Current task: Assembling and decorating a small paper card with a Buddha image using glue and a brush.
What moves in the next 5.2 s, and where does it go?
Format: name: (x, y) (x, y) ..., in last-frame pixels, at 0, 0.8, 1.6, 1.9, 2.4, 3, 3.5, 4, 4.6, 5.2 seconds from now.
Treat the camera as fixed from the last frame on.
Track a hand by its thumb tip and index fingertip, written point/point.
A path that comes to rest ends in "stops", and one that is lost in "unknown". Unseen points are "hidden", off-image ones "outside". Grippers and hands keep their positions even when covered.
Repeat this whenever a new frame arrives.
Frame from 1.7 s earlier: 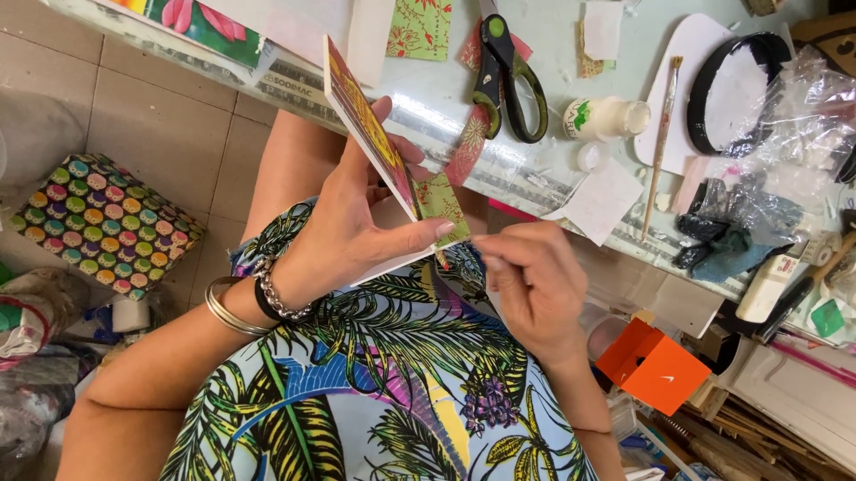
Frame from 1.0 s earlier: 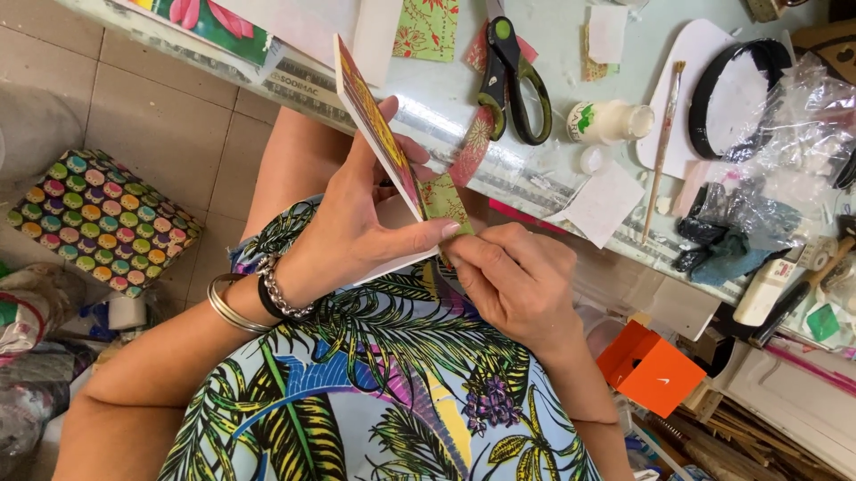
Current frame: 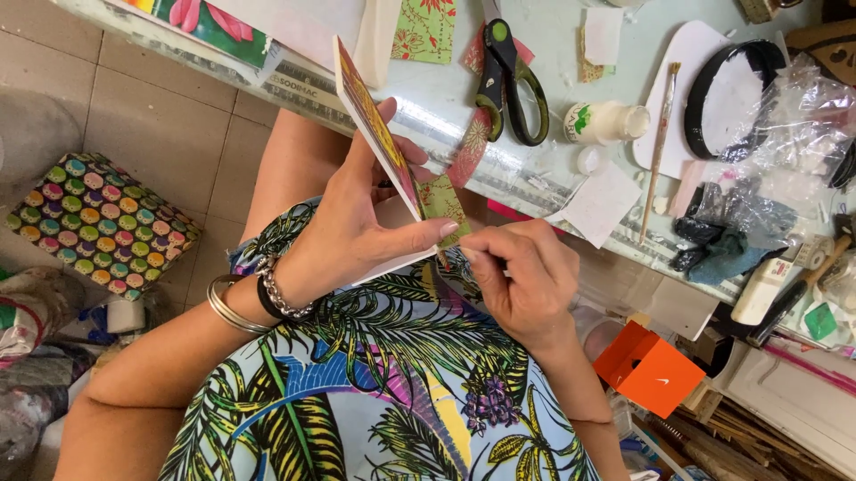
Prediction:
small gray sandpaper piece: (468, 254) (462, 272) (470, 278) (470, 274) (471, 272) (474, 270) (472, 272) (469, 266) (464, 253) (455, 260)
right hand: (466, 242)/(473, 236) (443, 259)/(453, 256) (444, 256)/(454, 258) (449, 262)/(458, 256) (448, 258)/(456, 254) (452, 264)/(458, 262) (446, 260)/(456, 258) (454, 266)/(468, 254) (464, 263)/(468, 267) (461, 268)/(468, 253)

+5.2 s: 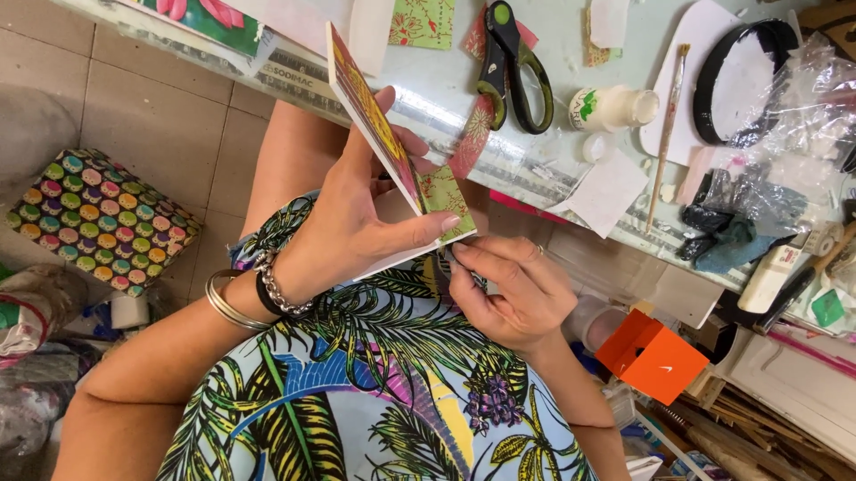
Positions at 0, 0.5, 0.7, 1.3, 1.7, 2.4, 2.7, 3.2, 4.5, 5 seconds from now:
small gray sandpaper piece: (452, 253) (451, 251) (451, 252) (459, 272) (449, 255) (448, 259) (461, 256) (436, 277) (456, 276) (439, 283)
right hand: (458, 261)/(465, 246) (457, 257)/(457, 251) (459, 258)/(460, 250) (462, 277)/(460, 280) (459, 258)/(454, 252) (453, 265)/(453, 256) (467, 271)/(470, 264) (434, 298)/(434, 294) (454, 288)/(459, 286) (433, 304)/(435, 301)

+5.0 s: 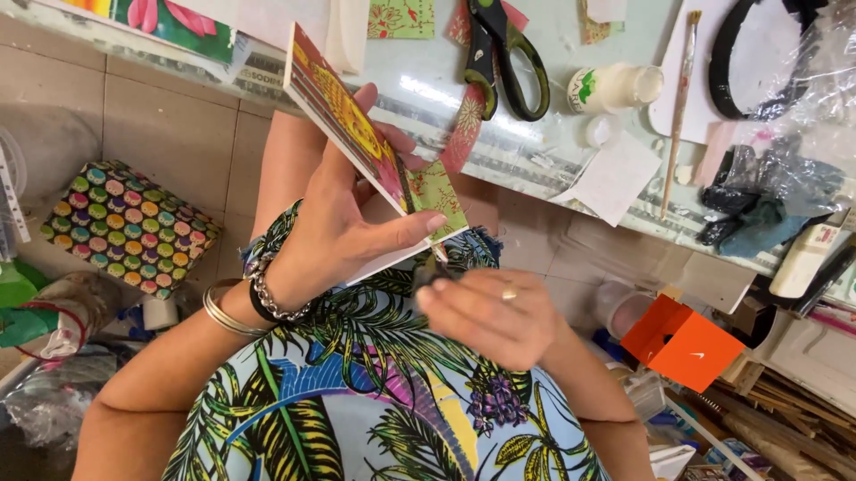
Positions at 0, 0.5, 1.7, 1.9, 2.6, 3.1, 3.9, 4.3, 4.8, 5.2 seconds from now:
small gray sandpaper piece: (429, 278) (461, 264) (489, 275) (459, 267) (439, 261) (429, 259) (448, 266) (488, 246) (461, 243) (533, 228)
right hand: (425, 300)/(424, 297) (464, 276)/(470, 276) (499, 283)/(478, 275) (450, 266)/(466, 254) (438, 258)/(447, 259) (427, 260)/(430, 258) (458, 269)/(447, 255) (473, 247)/(505, 222) (455, 241)/(462, 230) (514, 222)/(525, 217)

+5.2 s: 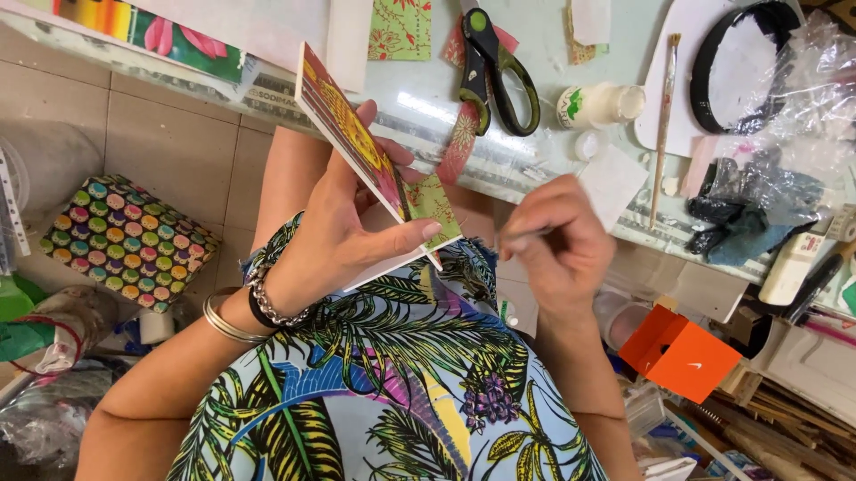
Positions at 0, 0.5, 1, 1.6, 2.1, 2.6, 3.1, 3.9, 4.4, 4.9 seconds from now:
small gray sandpaper piece: (524, 235) (507, 217) (502, 238) (492, 220) (475, 249) (517, 228) (457, 248) (450, 249) (448, 260) (439, 265)
right hand: (507, 230)/(517, 225) (503, 217)/(512, 210) (485, 244)/(502, 235) (482, 223)/(498, 217) (468, 255)/(485, 244) (499, 220)/(519, 220) (454, 245)/(462, 239) (463, 249)/(442, 239) (455, 258)/(441, 258) (452, 265)/(433, 258)

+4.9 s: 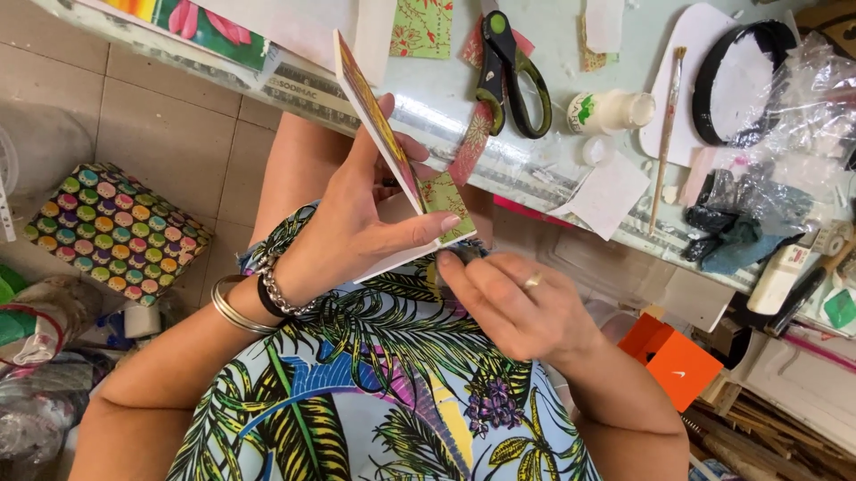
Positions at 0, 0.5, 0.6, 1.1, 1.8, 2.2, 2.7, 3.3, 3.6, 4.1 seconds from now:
Buddha picture card stand: (393, 151) (389, 151) (389, 150) (393, 152) (364, 173) (387, 173) (387, 163) stops
small gray sandpaper piece: (452, 261) (482, 265) (479, 265) (466, 247) (499, 266) (495, 245) (502, 252) (496, 243) (502, 255) (475, 252)
left hand: (442, 228)/(395, 99) (441, 229)/(391, 98) (440, 228)/(391, 97) (443, 231)/(394, 101) (446, 239)/(390, 124) (462, 231)/(404, 125) (465, 225)/(408, 125) (462, 223)/(401, 124) (459, 222)/(399, 123) (455, 222)/(397, 117)
right hand: (464, 262)/(447, 254) (497, 262)/(475, 260) (482, 261)/(482, 245) (452, 249)/(460, 238) (493, 268)/(505, 260) (484, 244)/(508, 242) (500, 257)/(521, 255) (487, 248)/(506, 249) (495, 258)/(514, 260) (469, 265)/(488, 270)

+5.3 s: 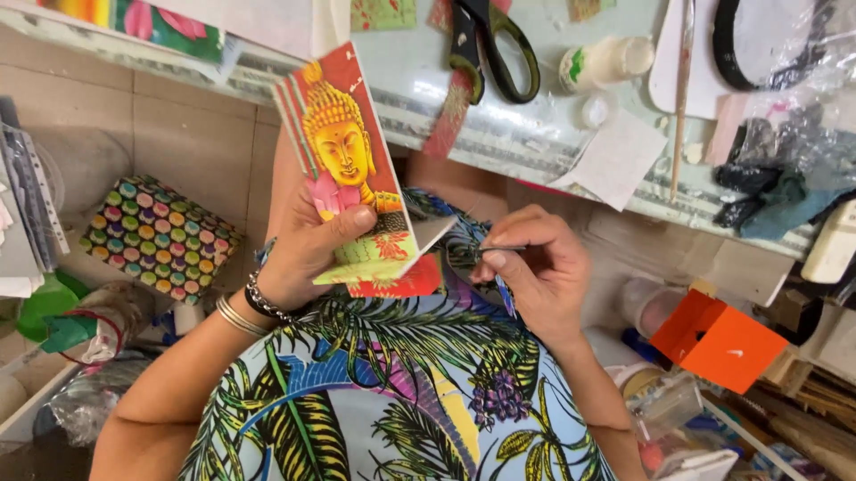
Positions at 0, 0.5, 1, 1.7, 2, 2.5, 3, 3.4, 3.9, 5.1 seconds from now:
Buddha picture card stand: (350, 171) (349, 174) (343, 174) (346, 174) (348, 178) (368, 185) (371, 187) (368, 186) (364, 183) (327, 169)
small gray sandpaper piece: (500, 249) (480, 255) (462, 271) (440, 244) (466, 230) (448, 267) (471, 232) (449, 266) (491, 226) (458, 242)
left hand: (369, 220)/(363, 193) (368, 219)/(353, 175) (376, 216)/(349, 156) (374, 206)/(360, 172) (379, 203)/(364, 174) (396, 211)/(386, 181) (404, 211)/(390, 175) (400, 208)/(389, 170) (392, 211)/(382, 174) (371, 210)/(346, 173)
right hand: (491, 247)/(498, 244) (479, 254)/(482, 248) (471, 276)/(474, 271) (453, 263)/(435, 261) (480, 251)/(463, 235) (456, 264)/(445, 260) (476, 225)/(469, 220) (443, 255)/(444, 253) (496, 216)/(500, 211) (472, 249)/(461, 237)

